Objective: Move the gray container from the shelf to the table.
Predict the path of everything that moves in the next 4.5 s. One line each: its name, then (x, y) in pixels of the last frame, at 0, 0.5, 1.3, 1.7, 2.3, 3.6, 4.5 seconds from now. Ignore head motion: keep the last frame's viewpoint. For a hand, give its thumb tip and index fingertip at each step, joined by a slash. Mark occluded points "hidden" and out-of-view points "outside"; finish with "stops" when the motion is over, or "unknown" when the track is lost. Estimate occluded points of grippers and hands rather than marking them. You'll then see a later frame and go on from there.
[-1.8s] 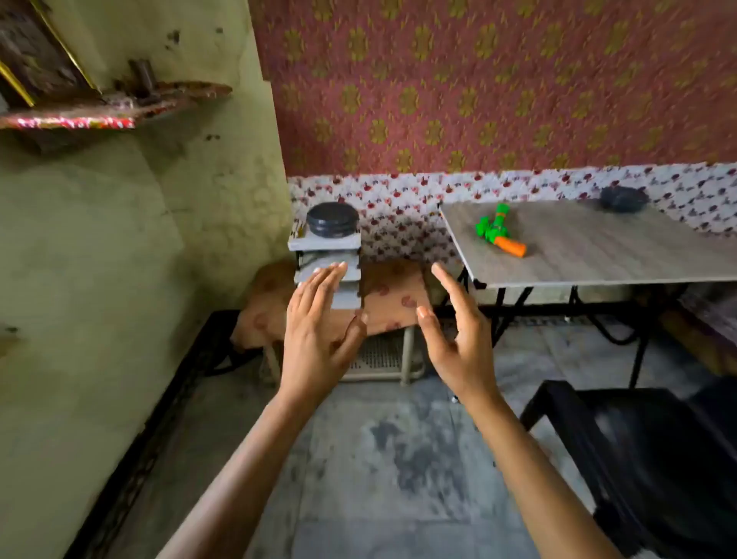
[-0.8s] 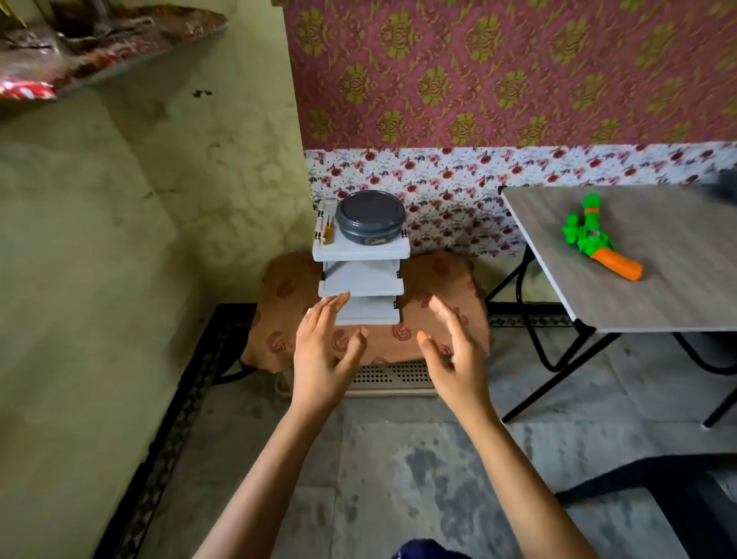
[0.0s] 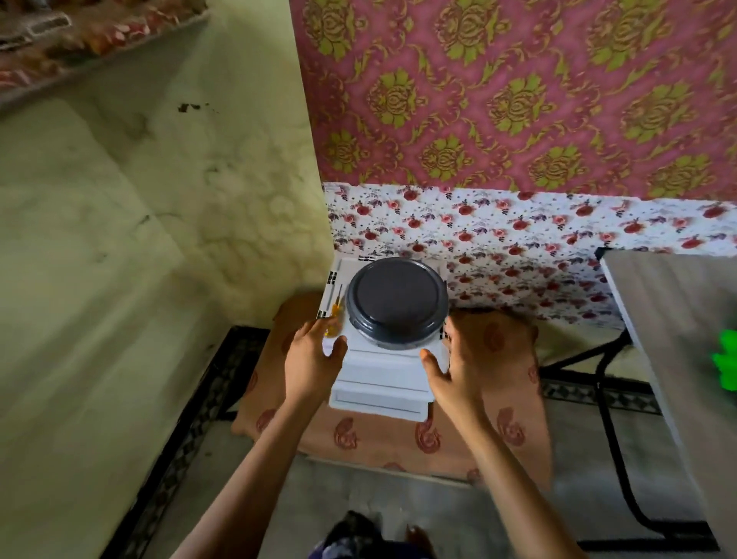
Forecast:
round gray lidded container: (397, 302) (397, 302) (404, 297) (470, 313) outside outside outside
small yellow screwdriver: (335, 313) (339, 300) (349, 280) (405, 282) (640, 382) outside outside
left hand: (338, 338)/(337, 322) (334, 311)/(328, 297) (369, 281)/(364, 286) (430, 285)/(425, 294) (687, 403)/(661, 394) outside outside
right hand: (419, 350)/(442, 314) (424, 308)/(455, 290) (436, 297)/(446, 291) (511, 309)/(527, 305) outside outside outside

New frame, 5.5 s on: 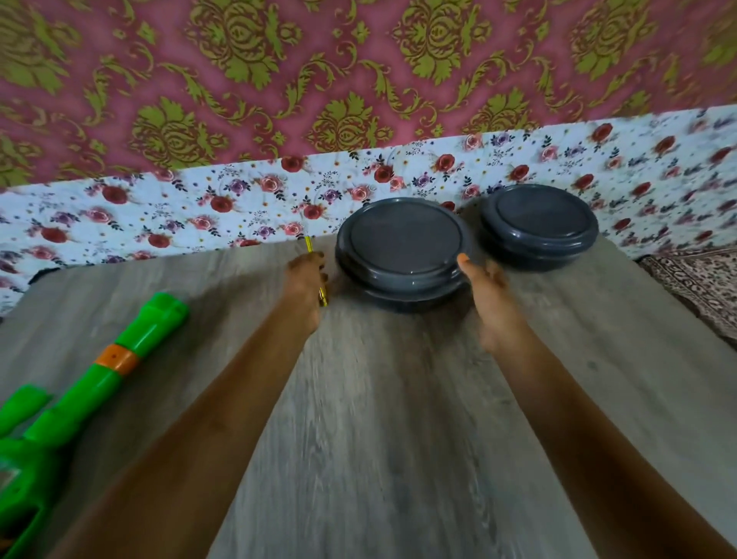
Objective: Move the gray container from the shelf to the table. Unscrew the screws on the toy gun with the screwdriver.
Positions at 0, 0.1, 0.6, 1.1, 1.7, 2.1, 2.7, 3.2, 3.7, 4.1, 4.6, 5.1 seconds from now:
round gray lidded container: (405, 250) (432, 247) stops
small yellow screwdriver: (314, 265) (317, 264) (244, 455) outside hidden hidden outside (276, 558) outside outside outside outside
green and orange toy gun: (46, 438) (46, 438) (46, 438) (46, 438) (27, 445) (103, 498) (361, 412) (392, 365) (387, 365) (414, 357) (409, 365) (415, 368)
left hand: (322, 258)/(332, 258) (322, 262)/(333, 260) (263, 453)/(275, 459) outside outside outside outside/(246, 553) outside/(287, 518) outside/(265, 554) outside outside outside
right hand: (458, 253)/(480, 256) (471, 257)/(489, 252) (408, 468)/(413, 418) outside outside outside outside (336, 528)/(343, 463) outside/(332, 542) (351, 520)/(351, 531) (352, 537)/(344, 554) (357, 540)/outside

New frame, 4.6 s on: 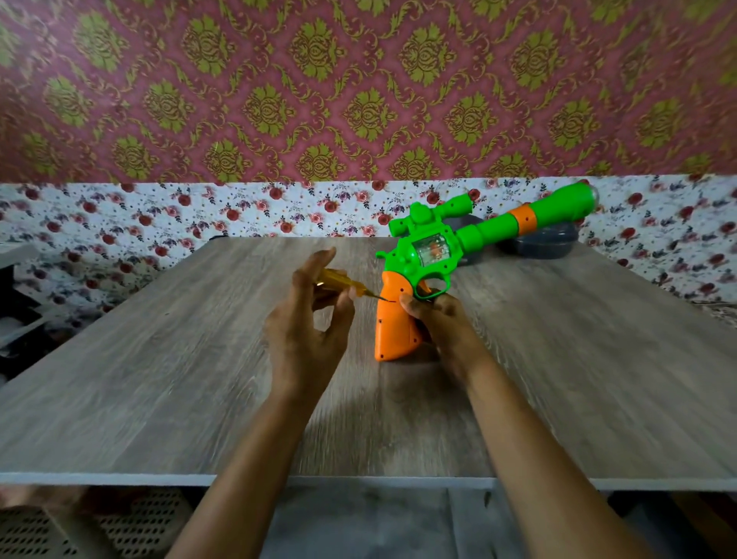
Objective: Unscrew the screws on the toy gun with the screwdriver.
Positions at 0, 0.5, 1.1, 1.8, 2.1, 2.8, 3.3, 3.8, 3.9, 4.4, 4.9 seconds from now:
small yellow screwdriver: (348, 284) (361, 296) (364, 297) (361, 305) (365, 294) (358, 297) stops
left hand: (350, 284)/(326, 242) (362, 293)/(352, 247) (351, 291)/(351, 247) (369, 293)/(355, 278) (342, 292)/(350, 255) (356, 286)/(347, 271) (354, 289)/(351, 278) (355, 292)/(344, 275) (362, 292)/(347, 277) (365, 297)/(346, 276) (366, 293)/(338, 273)
right hand: (399, 298)/(395, 298) (402, 297)/(399, 296) (400, 295)/(396, 292) (399, 297)/(396, 285) (399, 297)/(396, 289) (395, 298)/(392, 288) stops

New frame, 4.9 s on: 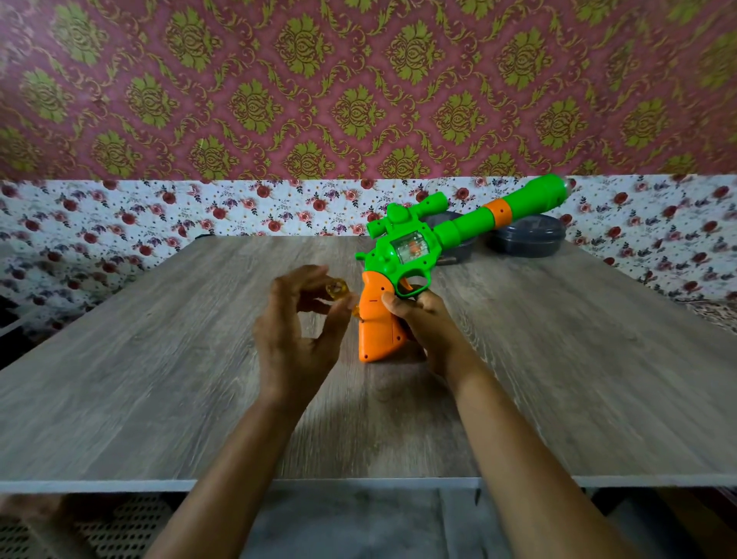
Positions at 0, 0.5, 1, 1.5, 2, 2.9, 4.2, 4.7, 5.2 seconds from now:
left hand: (349, 290)/(321, 270) (351, 289)/(333, 271) (354, 290)/(320, 275) (341, 288)/(340, 247) (355, 293)/(324, 269) (353, 293)/(319, 269) (331, 284)/(332, 252) (344, 289)/(312, 274) (345, 287)/(315, 275)

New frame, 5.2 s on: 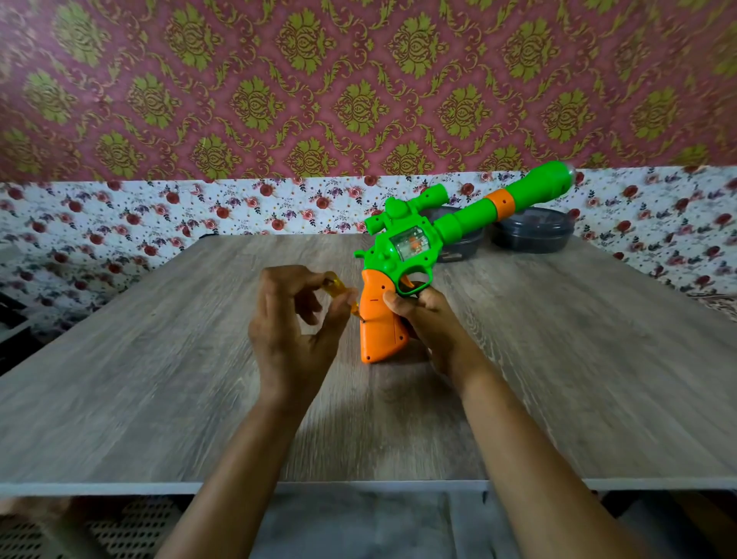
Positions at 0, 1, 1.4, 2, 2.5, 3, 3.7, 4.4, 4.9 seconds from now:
small yellow screwdriver: (342, 294) (330, 299) (346, 289) (345, 290) (336, 304) (346, 291) (339, 301) (333, 310) (343, 296)
left hand: (348, 286)/(317, 274) (346, 285)/(311, 274) (338, 280)/(332, 243) (351, 287)/(334, 259) (364, 294)/(313, 293) (325, 282)/(326, 247) (346, 284)/(316, 276) (352, 287)/(335, 287) (349, 286)/(336, 265)

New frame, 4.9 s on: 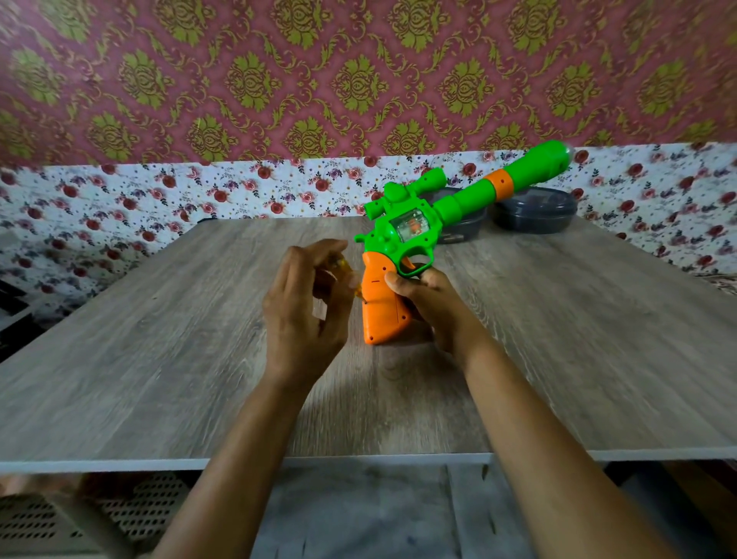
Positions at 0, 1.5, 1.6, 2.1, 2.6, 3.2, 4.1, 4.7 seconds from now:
left hand: (352, 264)/(338, 242) (326, 260)/(316, 238) (336, 258)/(302, 228) (353, 263)/(330, 244) (357, 264)/(307, 257) (337, 255)/(328, 228) (332, 255)/(309, 244) (334, 257)/(311, 245)

